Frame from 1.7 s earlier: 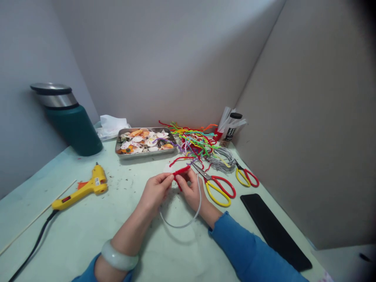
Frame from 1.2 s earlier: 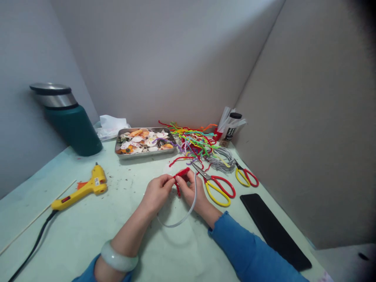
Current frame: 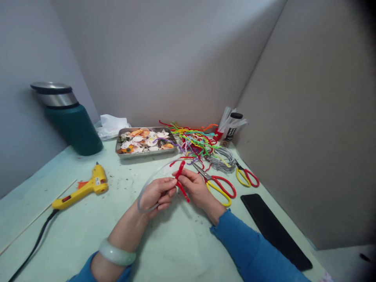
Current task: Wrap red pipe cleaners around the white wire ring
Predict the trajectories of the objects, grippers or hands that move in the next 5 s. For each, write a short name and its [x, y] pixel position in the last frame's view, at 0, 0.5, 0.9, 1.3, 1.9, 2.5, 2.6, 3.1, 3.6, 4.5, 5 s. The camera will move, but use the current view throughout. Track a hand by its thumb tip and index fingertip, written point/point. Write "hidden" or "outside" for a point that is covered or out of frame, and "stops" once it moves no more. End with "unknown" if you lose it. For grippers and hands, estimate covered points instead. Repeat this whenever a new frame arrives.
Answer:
white wire ring (headband): [143, 190] [133, 179] [133, 179] [129, 177] [136, 176] [182, 222] [183, 223] [183, 223] [177, 215] [178, 215] [180, 220]
left hand: [178, 180]/[174, 188] [179, 186]/[176, 189] [179, 187]/[178, 190] [179, 187]/[177, 192] [179, 184]/[177, 189] [173, 178]/[174, 185] [173, 177]/[174, 183] [172, 174]/[173, 176] [169, 174]/[172, 172] [169, 174]/[173, 173] [170, 174]/[172, 175]
right hand: [179, 177]/[174, 176] [180, 180]/[178, 180] [181, 180]/[178, 179] [181, 180]/[178, 180] [181, 177]/[178, 176] [185, 170]/[182, 166] [185, 170]/[182, 166] [189, 168]/[187, 165] [190, 166]/[188, 168] [190, 169]/[187, 172] [191, 169]/[188, 172]

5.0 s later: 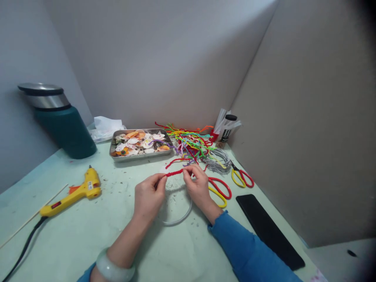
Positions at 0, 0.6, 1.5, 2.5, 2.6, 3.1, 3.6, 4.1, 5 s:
white wire ring (headband): [176, 223] [175, 223] [176, 218] [127, 190] [132, 190] [180, 234] [182, 232] [182, 234] [174, 206]
large scissors with red and yellow handles: [216, 187] [216, 187] [216, 187] [216, 187] [216, 187] [216, 187] [216, 187] [216, 187] [203, 183]
left hand: [165, 177]/[168, 177] [165, 178]/[167, 177] [170, 174]/[167, 180] [174, 185]/[176, 189] [173, 184]/[177, 187] [174, 179]/[170, 179] [174, 179]/[170, 179] [175, 179]/[170, 181] [165, 179]/[162, 180]
right hand: [187, 171]/[183, 174] [185, 173]/[183, 176] [171, 183]/[169, 187] [175, 180]/[174, 186] [176, 179]/[174, 184] [177, 177]/[176, 180] [177, 177]/[176, 178] [176, 177]/[175, 179] [209, 185]/[208, 181]

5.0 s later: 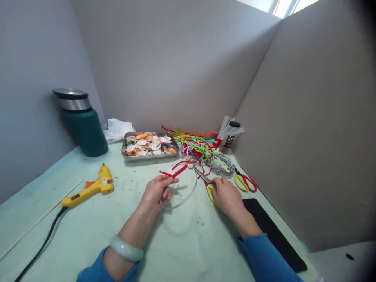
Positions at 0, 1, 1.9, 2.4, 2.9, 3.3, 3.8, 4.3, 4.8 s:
white wire ring (headband): [181, 204] [180, 209] [181, 209] [181, 208] [178, 204] [175, 199] [173, 196] [178, 222] [179, 246]
red pipe cleaner: [178, 172] [175, 169] [176, 172] [175, 172] [169, 167] [165, 161] [160, 157] [182, 177] [187, 193]
large scissors with red and yellow handles: [209, 184] [197, 192] [196, 194] [196, 194] [214, 192] [224, 186] stops
left hand: [174, 178]/[170, 179] [170, 175]/[167, 175] [171, 178]/[169, 178] [172, 178]/[170, 178] [167, 172]/[162, 173] [162, 168]/[157, 168] [157, 165]/[153, 167] [177, 178]/[175, 179] [181, 189]/[180, 191]
right hand: [213, 187]/[213, 183] [199, 200]/[196, 184] [199, 200]/[195, 185] [198, 199]/[194, 186] [217, 197]/[216, 184] [195, 203]/[192, 208] [196, 173]/[191, 172] [185, 170]/[179, 172] [182, 185]/[179, 183]

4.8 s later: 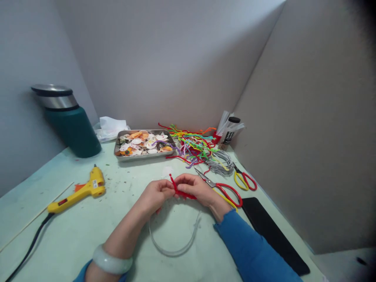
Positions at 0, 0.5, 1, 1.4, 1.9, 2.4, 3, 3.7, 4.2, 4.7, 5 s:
white wire ring (headband): [173, 254] [173, 250] [174, 246] [173, 245] [172, 239] [176, 237] [177, 234] [178, 232] [177, 234] [177, 233] [200, 214]
red pipe cleaner: [183, 194] [183, 193] [184, 192] [183, 191] [171, 193] [180, 181] [182, 181] [184, 180] [183, 179] [182, 180] [183, 186]
left hand: [176, 191]/[175, 192] [178, 191]/[179, 193] [179, 188]/[178, 193] [178, 189]/[176, 191] [174, 184]/[173, 189] [175, 181]/[170, 183] [176, 178]/[171, 183] [177, 180]/[177, 179] [175, 181]/[177, 180] [175, 181]/[176, 180] [175, 187]/[177, 187]
right hand: [178, 187]/[175, 185] [176, 187]/[178, 186] [178, 184]/[180, 184] [177, 183]/[181, 184] [174, 191]/[171, 193] [187, 171]/[185, 172] [177, 184]/[176, 181] [179, 181]/[181, 180] [178, 182]/[180, 181] [178, 181]/[178, 181] [179, 186]/[178, 187]

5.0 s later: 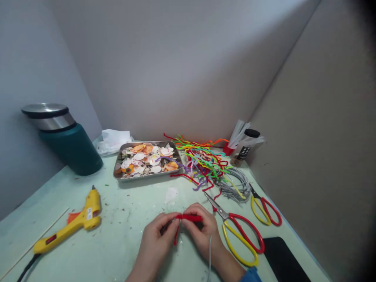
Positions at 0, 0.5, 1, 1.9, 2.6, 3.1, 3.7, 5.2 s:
white wire ring (headband): [210, 262] outside [185, 271] outside outside [182, 281] [176, 273] [176, 281]
red pipe cleaner: [189, 217] [191, 206] [188, 201] [188, 204] [189, 205] [187, 206] [182, 205] [175, 225]
left hand: [179, 218]/[182, 215] [184, 211]/[185, 208] [182, 204]/[182, 203] [182, 209]/[178, 210] [183, 208]/[180, 211] [181, 209]/[181, 209] [175, 206]/[175, 207] [178, 213]/[182, 217]
right hand: [184, 218]/[183, 218] [186, 210]/[187, 207] [178, 210]/[176, 211] [184, 208]/[186, 205] [185, 208]/[186, 207] [185, 208]/[186, 199] [192, 207]/[187, 200] [184, 213]/[182, 215]

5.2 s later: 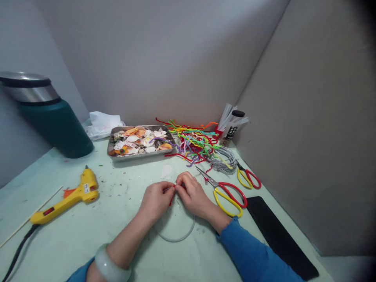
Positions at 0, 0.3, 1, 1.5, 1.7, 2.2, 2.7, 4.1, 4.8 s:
white wire ring (headband): [175, 240] [175, 240] [176, 242] [173, 224] [173, 225] [180, 238] [182, 233] [181, 241] [182, 241]
red pipe cleaner: [172, 197] [180, 187] [182, 188] [172, 167] [172, 168] [182, 178] [183, 178] [186, 182] [187, 183]
left hand: [175, 187]/[178, 192] [173, 187]/[177, 191] [173, 189]/[176, 192] [168, 173]/[166, 173] [167, 173]/[166, 173] [176, 180]/[176, 179] [175, 177]/[171, 182] [178, 185]/[179, 185] [179, 185]/[177, 183]
right hand: [180, 186]/[179, 188] [187, 176]/[185, 179] [196, 169]/[196, 173] [211, 162]/[207, 161] [206, 164]/[202, 164] [175, 187]/[172, 189] [174, 188]/[174, 197] [180, 183]/[180, 181] [180, 183]/[178, 182]

